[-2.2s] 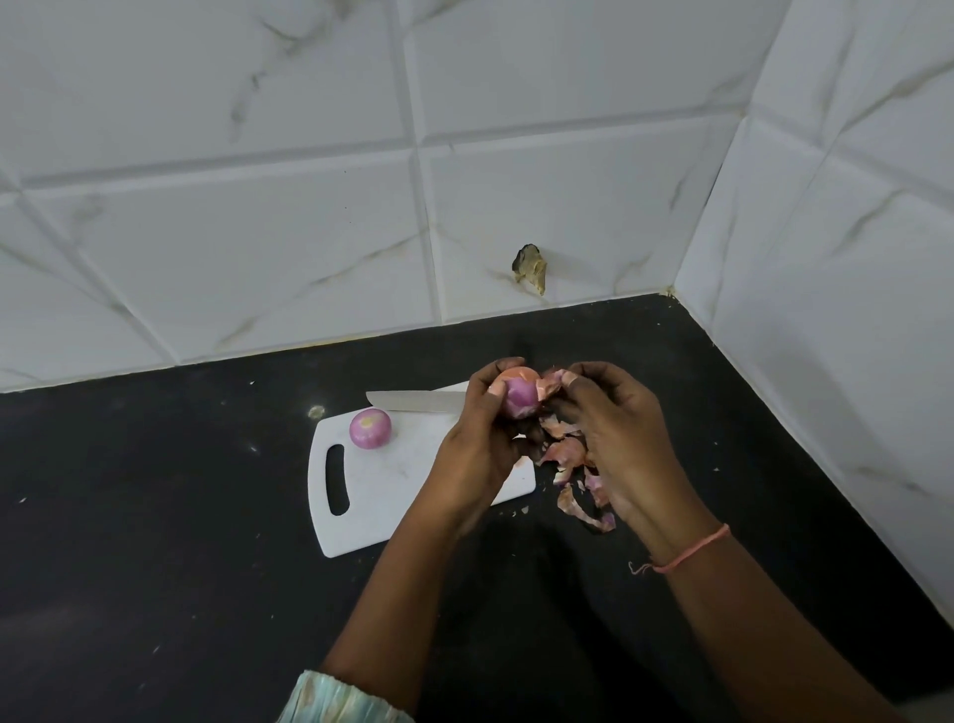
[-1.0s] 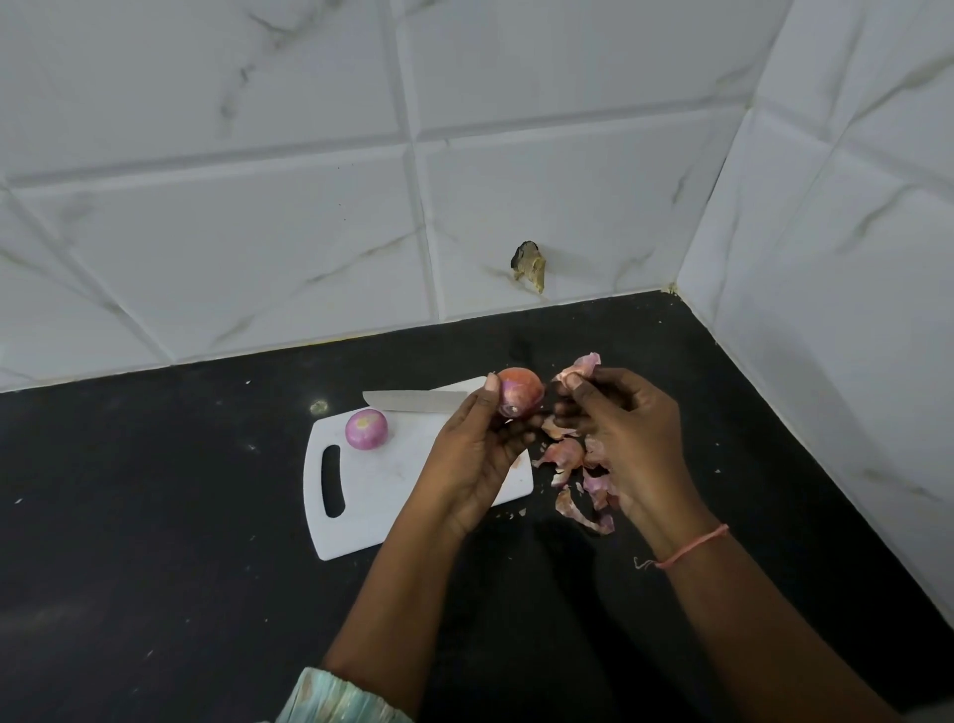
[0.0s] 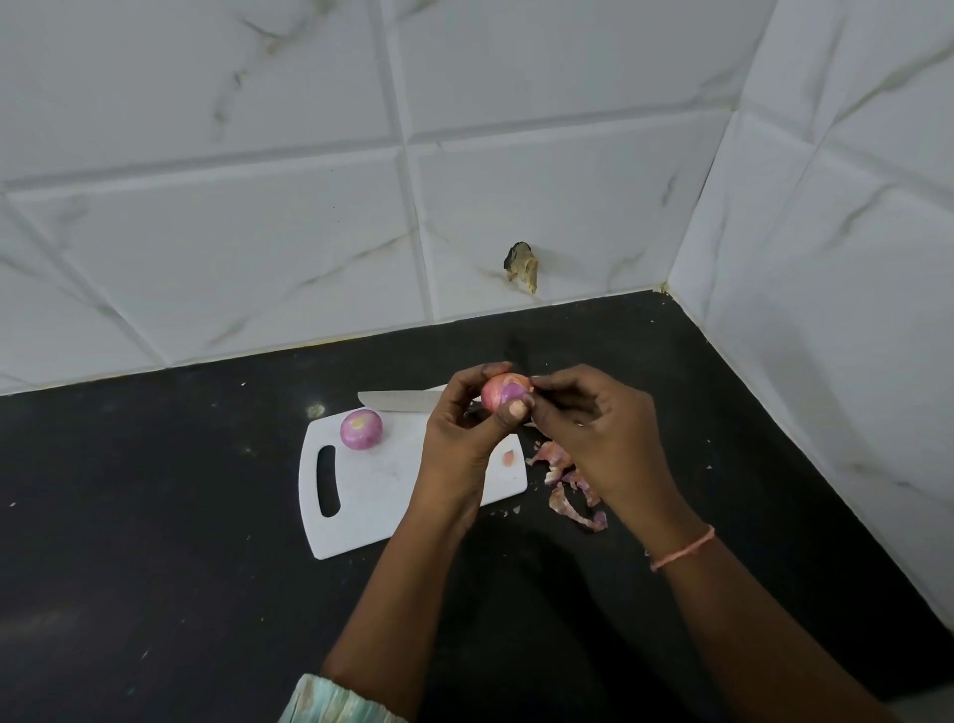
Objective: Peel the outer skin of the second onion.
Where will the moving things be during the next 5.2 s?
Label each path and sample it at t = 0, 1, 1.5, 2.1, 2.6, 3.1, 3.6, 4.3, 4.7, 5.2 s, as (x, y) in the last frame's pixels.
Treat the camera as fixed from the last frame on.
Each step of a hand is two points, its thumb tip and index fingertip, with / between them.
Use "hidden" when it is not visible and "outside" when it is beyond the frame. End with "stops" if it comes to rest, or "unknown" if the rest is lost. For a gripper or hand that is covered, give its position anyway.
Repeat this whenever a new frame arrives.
left hand: (532, 401)/(512, 372) (495, 384)/(509, 386) (516, 406)/(508, 395) (511, 397)/(507, 396) (524, 392)/(512, 387) (490, 385)/(512, 372) (529, 397)/(508, 359) (532, 403)/(512, 356) (532, 406)/(509, 360) (537, 413)/(511, 365)
right hand: (528, 404)/(533, 383) (581, 396)/(592, 394) (540, 405)/(543, 380) (547, 397)/(548, 378) (543, 400)/(546, 380) (569, 381)/(570, 378) (557, 389)/(558, 362) (545, 396)/(547, 373) (540, 397)/(542, 369) (549, 393)/(548, 375)

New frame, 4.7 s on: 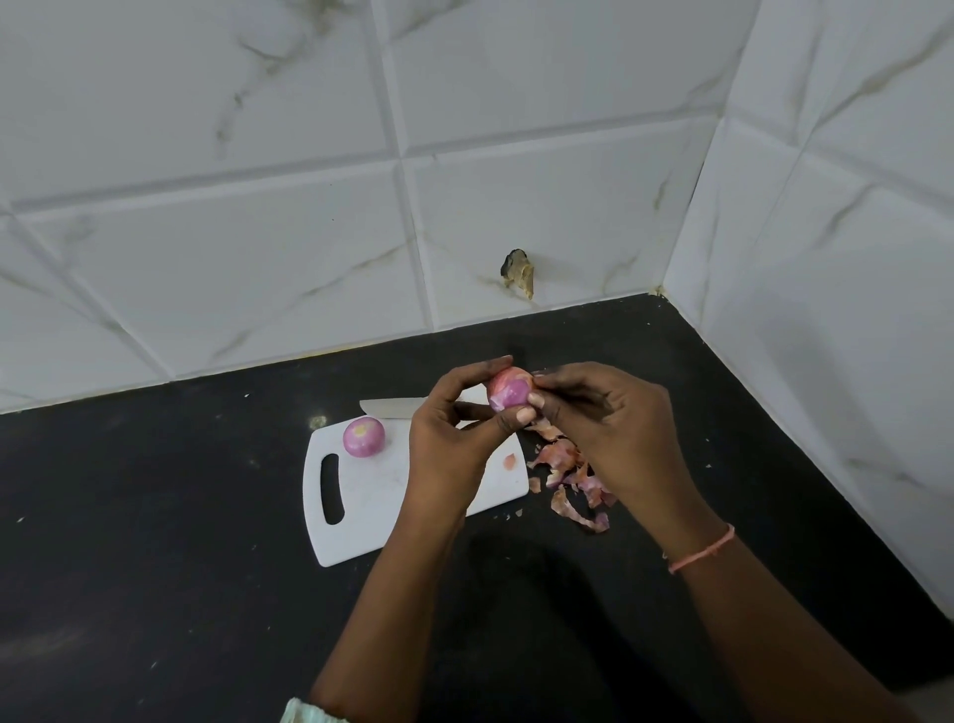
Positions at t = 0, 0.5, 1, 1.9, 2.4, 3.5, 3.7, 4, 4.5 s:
right hand: (538, 398)/(540, 372) (547, 395)/(546, 377) (542, 397)/(540, 383) (545, 392)/(543, 369) (538, 394)/(536, 378) (577, 404)/(580, 419) (587, 409)/(581, 400) (540, 388)/(538, 368) (554, 378)/(547, 366)

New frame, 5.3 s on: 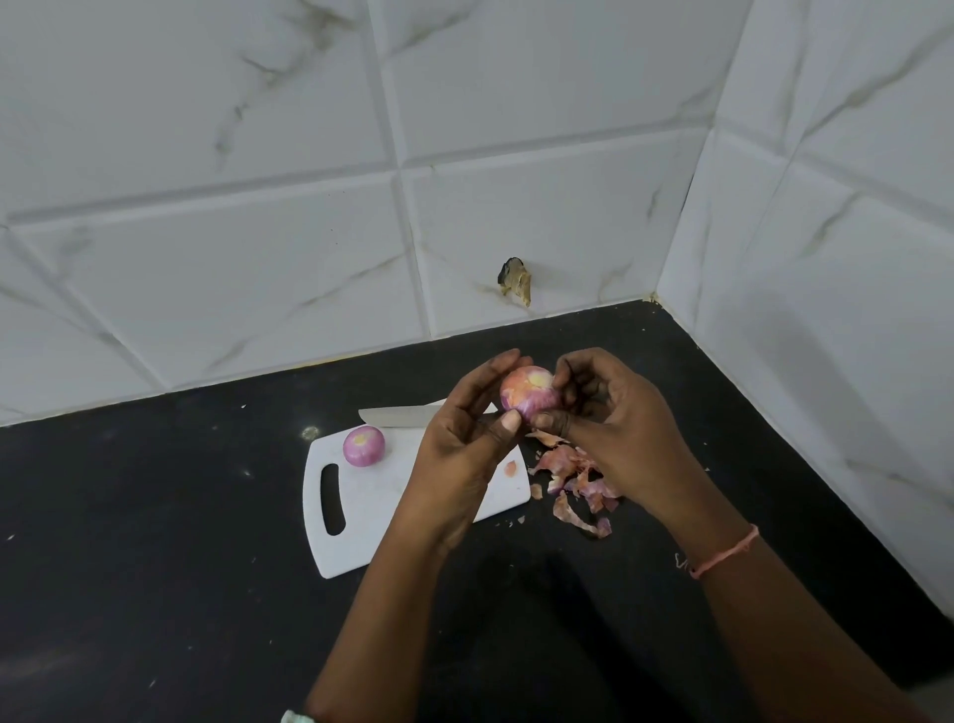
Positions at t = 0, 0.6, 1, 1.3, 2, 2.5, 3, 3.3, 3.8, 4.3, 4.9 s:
small red onion: (528, 392) (518, 396) (518, 399) (515, 399) (508, 397) (502, 409) (509, 404) (513, 408) (510, 404) (506, 399) (501, 398)
left hand: (522, 409)/(516, 358) (504, 406)/(509, 363) (522, 399)/(519, 369) (493, 388)/(525, 390) (489, 382)/(523, 395) (477, 386)/(530, 408) (481, 357)/(524, 420) (496, 388)/(543, 406) (492, 371)/(546, 409) (487, 377)/(548, 405) (481, 382)/(541, 393)
right hand: (531, 417)/(552, 389) (549, 393)/(545, 382) (544, 384)/(536, 383) (545, 397)/(546, 389) (530, 411)/(530, 406) (589, 422)/(581, 414) (529, 410)/(524, 373) (542, 400)/(535, 381) (531, 409)/(528, 387) (535, 398)/(532, 386) (525, 398)/(526, 385)

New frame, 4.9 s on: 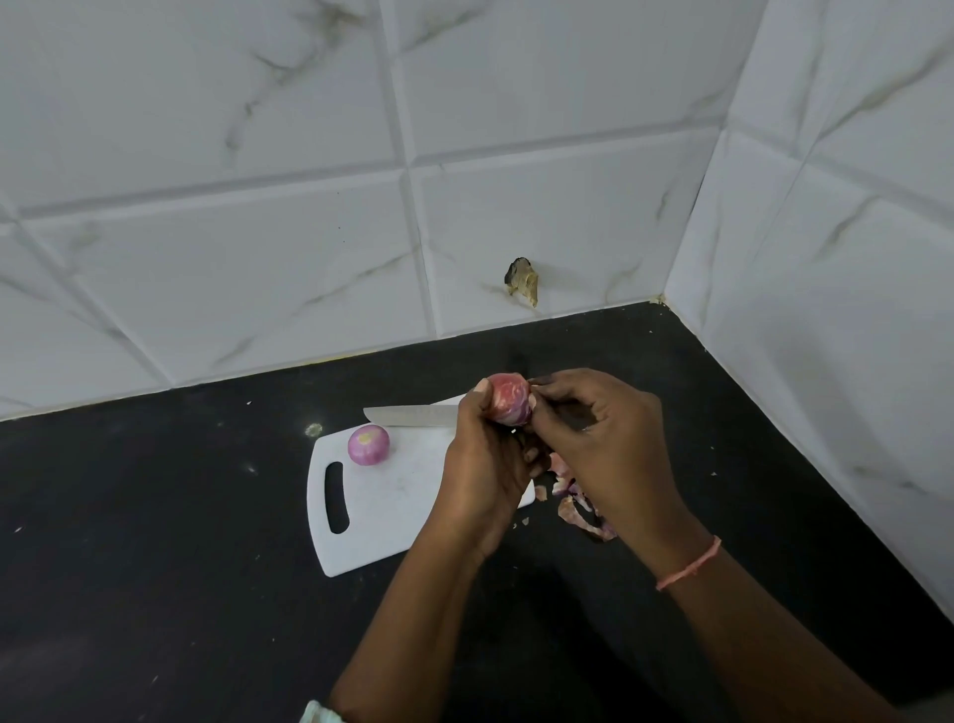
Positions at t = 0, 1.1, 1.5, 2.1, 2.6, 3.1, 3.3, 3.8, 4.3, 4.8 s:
small red onion: (508, 400) (525, 398) (530, 396) (519, 400) (517, 399) (521, 397) (520, 393) (525, 391) (523, 393) (524, 405)
left hand: (488, 383)/(548, 395) (507, 381)/(546, 387) (508, 382)/(544, 394) (515, 385)/(550, 391) (496, 403)/(521, 396) (509, 404)/(520, 388) (518, 404)/(521, 377) (532, 407)/(520, 367) (525, 403)/(522, 371) (523, 402)/(526, 385)
right hand: (532, 400)/(533, 387) (529, 412)/(537, 374) (559, 387)/(558, 374) (562, 388)/(568, 362) (583, 385)/(579, 368) (564, 391)/(564, 362) (532, 395)/(541, 369) (547, 397)/(555, 371) (539, 397)/(531, 368) (549, 399)/(541, 388)

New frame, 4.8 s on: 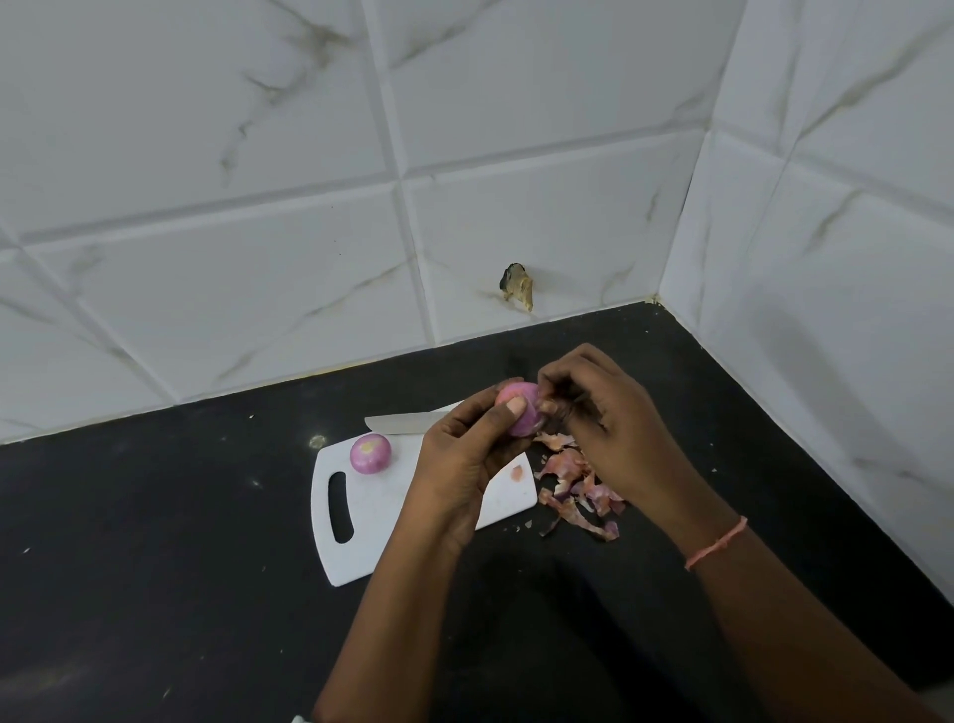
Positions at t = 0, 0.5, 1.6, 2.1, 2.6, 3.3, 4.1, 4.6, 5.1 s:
left hand: (519, 405)/(522, 388) (507, 404)/(521, 392) (518, 406)/(529, 397) (529, 409)/(518, 392) (528, 410)/(519, 388) (528, 408)/(510, 382) (498, 397)/(519, 387) (514, 404)/(512, 383) (511, 396)/(526, 392)
right hand: (545, 402)/(535, 391) (563, 382)/(559, 374) (601, 410)/(583, 388) (538, 407)/(540, 393) (549, 400)/(556, 388) (535, 397)/(535, 388) (588, 390)/(589, 382) (534, 403)/(532, 392) (546, 388)/(542, 380)

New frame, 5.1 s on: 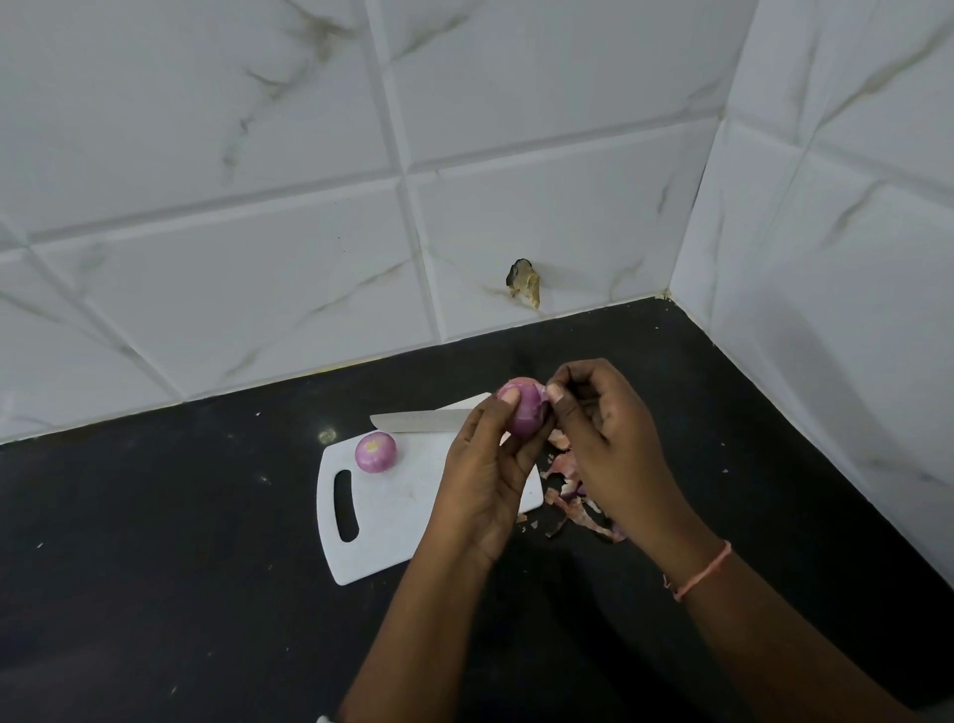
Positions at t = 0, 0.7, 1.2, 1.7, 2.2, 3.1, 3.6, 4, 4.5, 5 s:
small red onion: (522, 405) (519, 406) (518, 412) (516, 413) (521, 413) (531, 422) (518, 413) (515, 406) (525, 405) (524, 403)
left hand: (515, 397)/(531, 393) (506, 406)/(520, 395) (516, 408)/(524, 393) (512, 407)/(519, 398) (523, 406)/(527, 391) (520, 415)/(533, 407) (502, 409)/(517, 403) (535, 405)/(520, 378) (542, 406)/(524, 375) (539, 422)/(519, 379)
right hand: (551, 390)/(547, 381) (560, 379)/(546, 383) (550, 395)/(548, 385) (613, 409)/(595, 396) (521, 430)/(530, 396) (582, 402)/(580, 397) (600, 451)/(583, 429) (533, 416)/(538, 383) (553, 405)/(556, 385) (552, 405)/(553, 386)

